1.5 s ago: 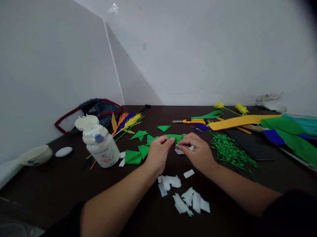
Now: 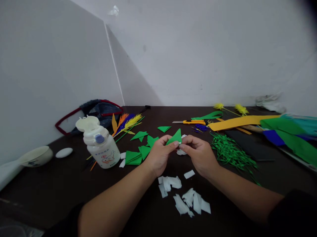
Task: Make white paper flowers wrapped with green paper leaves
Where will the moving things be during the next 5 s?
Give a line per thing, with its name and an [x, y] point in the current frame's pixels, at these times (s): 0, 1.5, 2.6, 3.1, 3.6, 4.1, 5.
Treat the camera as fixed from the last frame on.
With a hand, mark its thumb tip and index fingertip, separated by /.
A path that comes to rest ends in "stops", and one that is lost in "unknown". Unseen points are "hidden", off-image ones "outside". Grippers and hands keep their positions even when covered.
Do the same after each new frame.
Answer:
green paper leaf piece: [176, 138] [180, 142] [183, 145] [180, 148] [177, 151] [180, 153] [179, 153]
left hand: [180, 143]/[176, 144] [178, 147]/[180, 150] [182, 151]/[182, 151] [181, 148]/[178, 151] [178, 154]/[182, 147] [181, 153]/[181, 161] [177, 154]/[177, 157]
right hand: [181, 147]/[182, 147] [180, 146]/[182, 145] [180, 150]/[186, 149] [181, 151]/[179, 150] [180, 150]/[181, 152] [185, 156]/[179, 157] [183, 153]/[180, 155]

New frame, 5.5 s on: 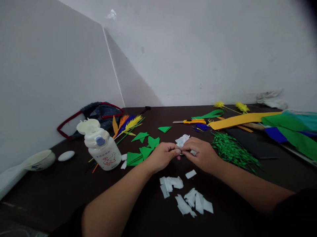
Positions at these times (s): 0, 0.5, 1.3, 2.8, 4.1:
left hand: [180, 151]/[181, 157] [178, 146]/[180, 147] [177, 154]/[177, 152] [182, 151]/[179, 157] [184, 152]/[181, 156]

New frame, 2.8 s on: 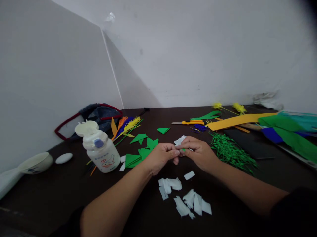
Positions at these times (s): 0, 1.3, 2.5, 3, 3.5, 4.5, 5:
green paper leaf piece: [183, 151] [178, 151] [177, 148] [178, 149] [178, 151] [180, 157] [182, 158]
left hand: [181, 152]/[178, 158] [182, 153]/[179, 157] [181, 152]/[178, 156] [180, 151]/[176, 155] [182, 152]/[178, 157] [184, 153]/[182, 158] [187, 158]/[181, 163]
right hand: [181, 150]/[176, 150] [181, 149]/[180, 152] [183, 146]/[176, 142] [180, 146]/[176, 146] [179, 146]/[184, 151] [185, 141]/[179, 140] [181, 145]/[188, 150]

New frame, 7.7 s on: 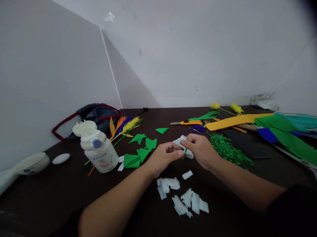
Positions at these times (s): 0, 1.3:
right hand: [180, 142]/[191, 147] [186, 138]/[192, 145]

